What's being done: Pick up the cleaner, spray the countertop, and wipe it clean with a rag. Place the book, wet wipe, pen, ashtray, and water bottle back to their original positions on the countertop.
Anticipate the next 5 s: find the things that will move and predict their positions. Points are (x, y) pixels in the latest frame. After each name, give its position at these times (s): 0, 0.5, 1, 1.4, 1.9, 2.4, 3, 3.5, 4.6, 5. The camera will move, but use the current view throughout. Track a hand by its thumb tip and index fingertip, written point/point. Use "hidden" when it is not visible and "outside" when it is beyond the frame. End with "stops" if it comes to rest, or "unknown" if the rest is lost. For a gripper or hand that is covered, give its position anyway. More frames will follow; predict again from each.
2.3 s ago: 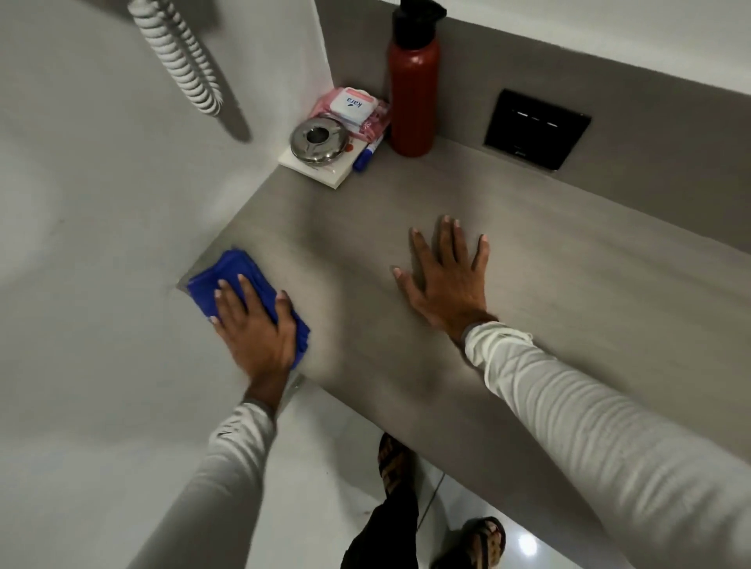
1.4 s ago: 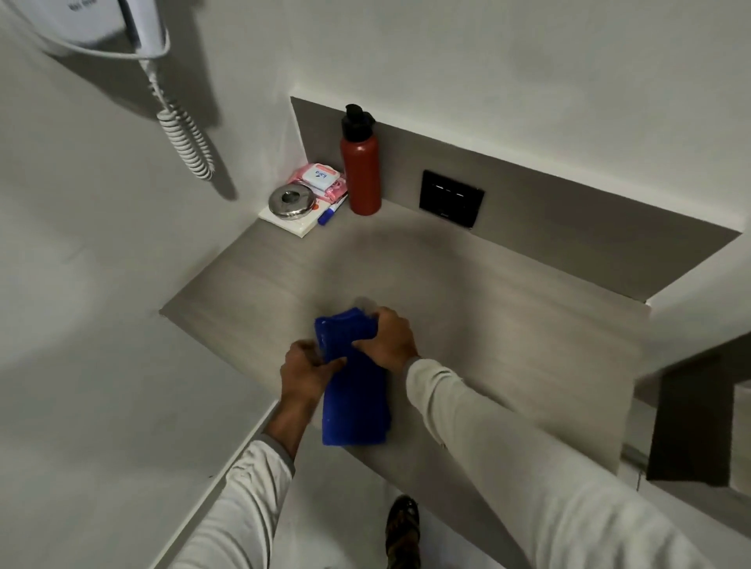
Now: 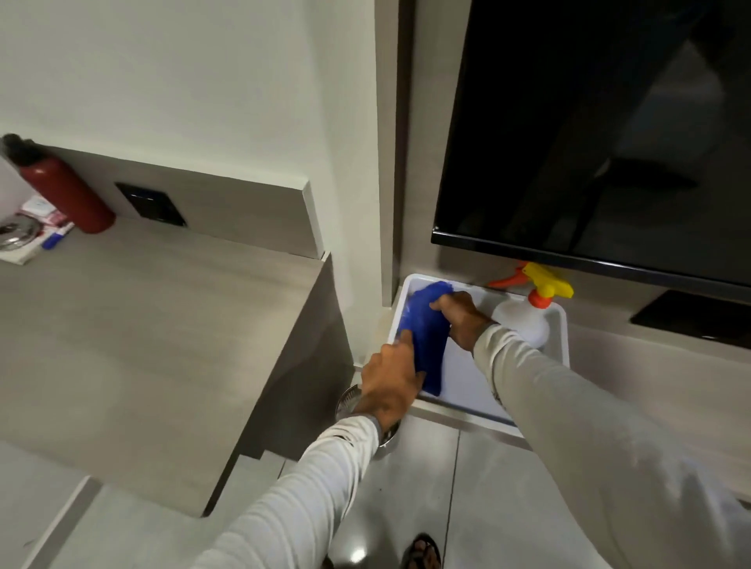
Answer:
blue cleaning rag: (427, 333) (419, 347) (417, 329) stops
red water bottle with black cap: (63, 188) (63, 188) (63, 188) (63, 188) (63, 188) (65, 188) (142, 227) (273, 239) (278, 244) (278, 244)
round steel ashtray: (15, 231) (15, 231) (15, 231) (15, 231) (15, 231) (19, 231) (82, 248) (209, 252) stops
left hand: (421, 370)/(408, 338) (407, 372)/(386, 365) (62, 370)/(43, 333) outside outside (19, 237)/(6, 215) (84, 265)/(81, 228) (207, 272)/(204, 231) (115, 275)/(110, 243) outside
right hand: (434, 306)/(437, 305) (430, 320)/(433, 293) (209, 314)/(218, 271) (41, 296)/(54, 233) (18, 208)/(59, 184) (14, 191)/(60, 172) (86, 233)/(133, 210) (225, 239)/(269, 224) (164, 289)/(192, 274) (32, 257)/(46, 213)

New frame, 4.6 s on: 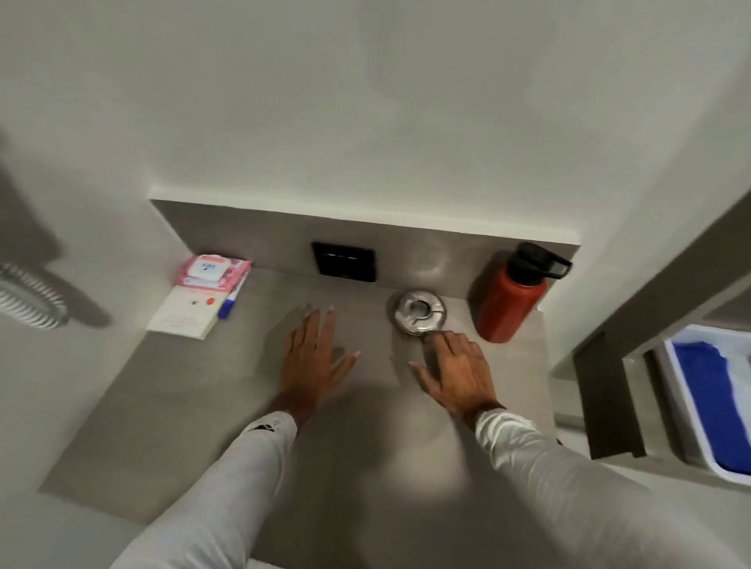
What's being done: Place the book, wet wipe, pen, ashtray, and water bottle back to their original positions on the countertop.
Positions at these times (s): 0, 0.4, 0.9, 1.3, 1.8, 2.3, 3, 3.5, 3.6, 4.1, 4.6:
white paperback book: (192, 305) (192, 305) (204, 306) (262, 318) (326, 319) (321, 318) (319, 315) (318, 315) (318, 316) (309, 315) (306, 314)
pink wet wipes pack: (212, 271) (212, 271) (212, 271) (275, 284) (292, 304) (255, 281) (209, 285) stops
white marker pen with blue cap: (232, 296) (232, 296) (232, 296) (297, 315) (382, 293) (375, 304) (375, 304) (381, 311) (382, 312) (344, 311) (341, 310)
left hand: (358, 353)/(329, 314) (192, 324)/(181, 307) (200, 327)/(190, 306) (262, 339)/(251, 319) (329, 350)/(310, 323) (280, 311)/(279, 283) (213, 297)/(214, 282) (329, 341)/(331, 311) (328, 344)/(329, 312) (320, 340)/(321, 309) (318, 339)/(319, 307)
right hand: (414, 365)/(429, 343) (242, 336)/(248, 284) (235, 307)/(251, 276) (293, 307)/(314, 273) (356, 327)/(369, 294) (341, 327)/(349, 299) (306, 330)/(324, 314) (384, 339)/(397, 324) (382, 334)/(393, 326) (344, 329)/(345, 333) (343, 327)/(351, 325)

